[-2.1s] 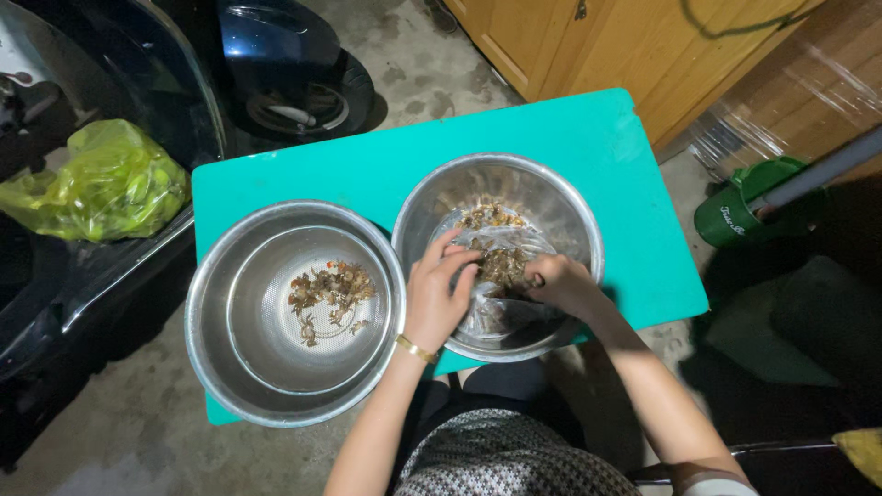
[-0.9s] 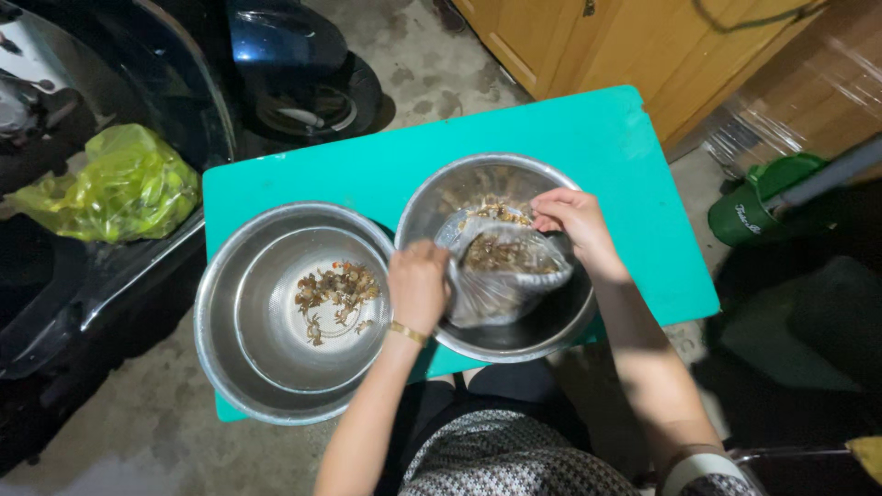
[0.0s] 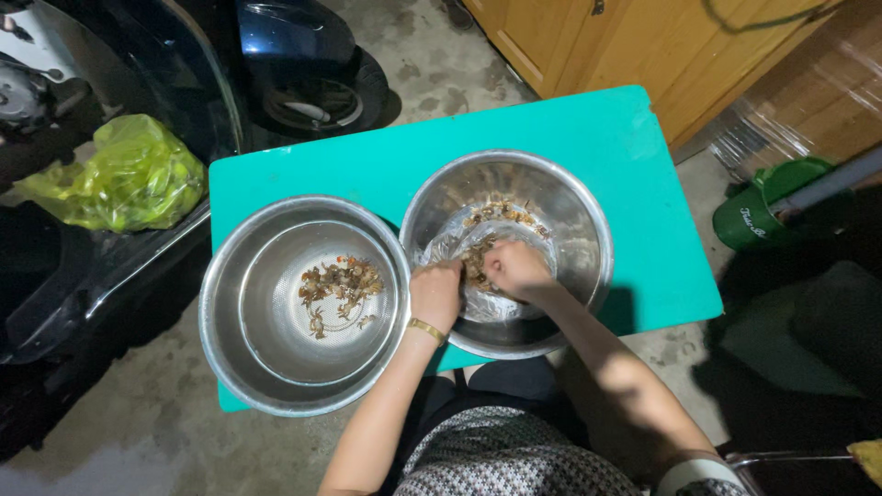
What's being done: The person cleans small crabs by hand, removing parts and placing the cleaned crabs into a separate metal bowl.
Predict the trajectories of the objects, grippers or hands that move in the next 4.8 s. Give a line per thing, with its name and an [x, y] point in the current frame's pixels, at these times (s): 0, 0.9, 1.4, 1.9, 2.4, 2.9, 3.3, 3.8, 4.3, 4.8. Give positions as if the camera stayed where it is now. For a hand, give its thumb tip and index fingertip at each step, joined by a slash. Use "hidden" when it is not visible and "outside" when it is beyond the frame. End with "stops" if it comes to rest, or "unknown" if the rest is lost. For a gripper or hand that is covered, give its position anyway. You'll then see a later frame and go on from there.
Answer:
small brown crab: hidden [501, 265] [490, 267] [489, 251] [478, 248] [478, 252] [477, 255] [363, 271] hidden hidden
left hand: [449, 280]/[455, 276] [492, 280]/[492, 265] [478, 269]/[481, 266] [465, 260]/[472, 256] [469, 249]/[472, 237] [470, 258]/[476, 249] [465, 261]/[474, 254] [358, 269]/[364, 256] [446, 264]/[440, 244] [481, 277]/[484, 261]
right hand: [485, 275]/[488, 272] [515, 255]/[507, 251] [493, 273]/[497, 265] [522, 245]/[511, 244] [499, 254]/[487, 253] [492, 242]/[484, 240] [492, 244]/[484, 244] [519, 235]/[508, 237] [491, 284]/[480, 273] [503, 265]/[499, 261]

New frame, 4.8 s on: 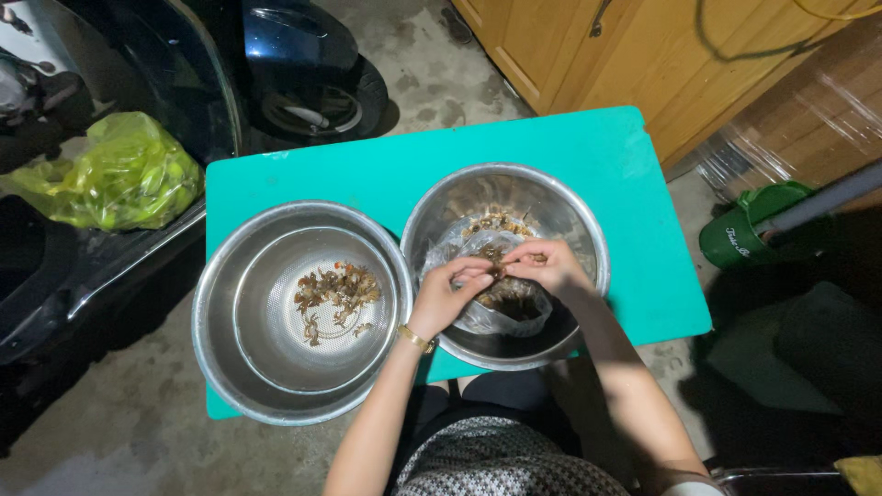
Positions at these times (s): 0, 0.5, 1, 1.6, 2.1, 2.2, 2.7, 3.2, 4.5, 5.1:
small brown crab: [498, 270] [486, 265] [493, 267] [450, 261] hidden hidden hidden hidden hidden hidden
left hand: [489, 282]/[492, 266] [477, 266]/[481, 261] [482, 263]/[486, 261] [437, 257]/[446, 257] [368, 280]/[344, 256] [406, 274]/[400, 253] [494, 287]/[492, 247] [470, 262]/[484, 261] [490, 271]/[486, 267] [478, 264]/[486, 262]
right hand: [510, 271]/[507, 266] [495, 269]/[499, 266] [506, 266]/[499, 269] [517, 254]/[506, 250] [503, 271]/[496, 261] [501, 268]/[497, 263] [508, 260]/[506, 261] [513, 260]/[509, 258] [513, 257]/[510, 253] [505, 253]/[499, 252]

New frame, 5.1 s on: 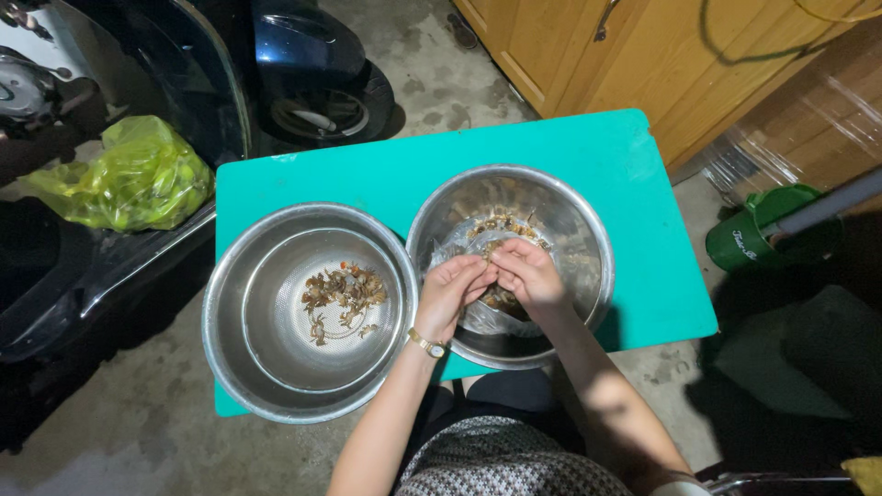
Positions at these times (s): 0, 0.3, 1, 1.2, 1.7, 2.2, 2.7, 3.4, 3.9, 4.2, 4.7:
small brown crab: hidden hidden hidden [508, 263] [515, 263] [504, 261] [495, 256] [492, 252] [373, 263] [346, 275] [325, 276]
left hand: [477, 264]/[484, 262] [467, 268]/[474, 268] [493, 275]/[501, 277] [501, 274]/[505, 276] [513, 268]/[499, 258] [501, 263]/[488, 252] [477, 259]/[466, 244] [490, 266]/[484, 251] [363, 274]/[363, 263] [343, 292]/[337, 276] [322, 293]/[317, 286]
right hand: [503, 254]/[497, 252] [498, 255]/[494, 253] [547, 251]/[537, 245] [553, 257]/[542, 251] [532, 262]/[528, 258] [512, 265]/[512, 253] [523, 252]/[515, 250] [497, 255]/[498, 252] [388, 263]/[387, 259] [353, 277]/[349, 271] [337, 282]/[334, 270]

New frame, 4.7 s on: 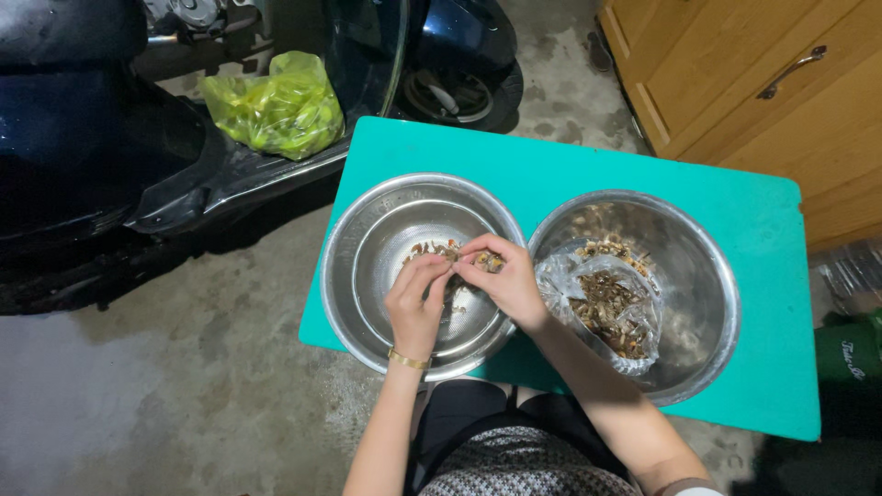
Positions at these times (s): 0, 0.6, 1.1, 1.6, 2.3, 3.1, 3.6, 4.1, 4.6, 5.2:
small brown crab: [452, 258] [452, 261] [458, 263] [439, 270] hidden hidden hidden hidden hidden hidden
small brown crab: hidden hidden hidden hidden hidden [612, 308] [610, 301] [591, 296] [582, 291] hidden
left hand: [447, 273]/[446, 265] [440, 275]/[437, 265] [451, 276]/[447, 265] [430, 268]/[427, 258] [550, 294]/[552, 270] [610, 321]/[615, 299] [604, 308]/[598, 301] [581, 300]/[578, 290] [578, 300]/[573, 291] [546, 286]/[550, 281]
right hand: [459, 267]/[459, 254] [475, 264]/[468, 259] [473, 270]/[466, 268] [485, 272]/[480, 269] [665, 259]/[668, 259] [620, 319]/[612, 309] [620, 308]/[629, 295] [624, 304]/[615, 295] [590, 299]/[585, 295] [638, 299]/[629, 301]

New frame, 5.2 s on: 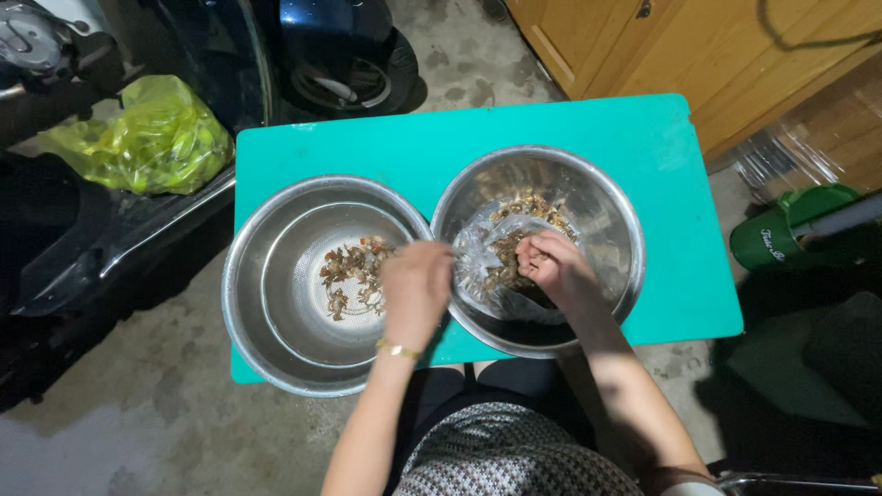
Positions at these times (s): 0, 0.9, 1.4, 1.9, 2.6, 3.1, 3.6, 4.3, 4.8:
small brown crab: hidden [515, 253] [511, 262] [503, 247] [498, 248] [391, 249] hidden hidden hidden
left hand: [445, 259]/[447, 253] [497, 269]/[506, 262] [500, 273]/[505, 271] [496, 250]/[488, 251] [474, 248]/[479, 247] [391, 259]/[390, 255] [407, 259]/[398, 243] [519, 268]/[526, 251] [514, 261]/[512, 252]
right hand: [541, 244]/[533, 249] [539, 249]/[540, 249] [521, 262]/[521, 271] [519, 254]/[507, 244] [519, 241]/[515, 234] [544, 189]/[538, 180] [523, 232]/[515, 229] [539, 269]/[539, 263] [551, 238]/[548, 226]

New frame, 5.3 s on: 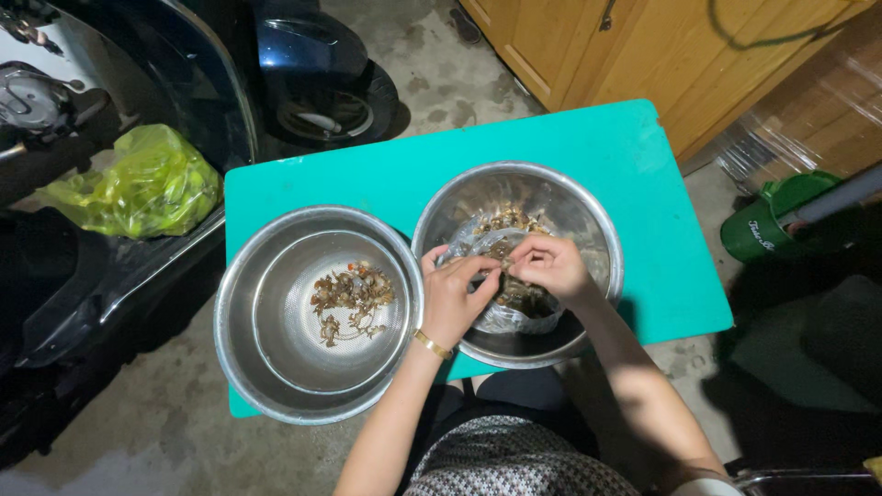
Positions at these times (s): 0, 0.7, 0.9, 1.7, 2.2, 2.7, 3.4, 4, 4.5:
small brown crab: [506, 265] [498, 257] [485, 255] hidden hidden hidden hidden hidden hidden
small brown crab: hidden hidden hidden hidden [519, 269] [503, 267] [503, 252] [493, 257] [496, 258]
left hand: [497, 271]/[494, 269] [483, 268]/[492, 263] [469, 269]/[478, 267] [427, 281]/[425, 264] [501, 272]/[509, 258] [496, 262]/[494, 260] [482, 254]/[490, 250] [484, 264]/[491, 267] [488, 263]/[492, 258]
right hand: [517, 272]/[514, 264] [512, 257]/[510, 257] [514, 253]/[509, 247] [500, 268]/[500, 266] [537, 269]/[533, 273] [511, 269]/[517, 260] [534, 254]/[514, 241] [511, 254]/[506, 252] [514, 254]/[512, 253]

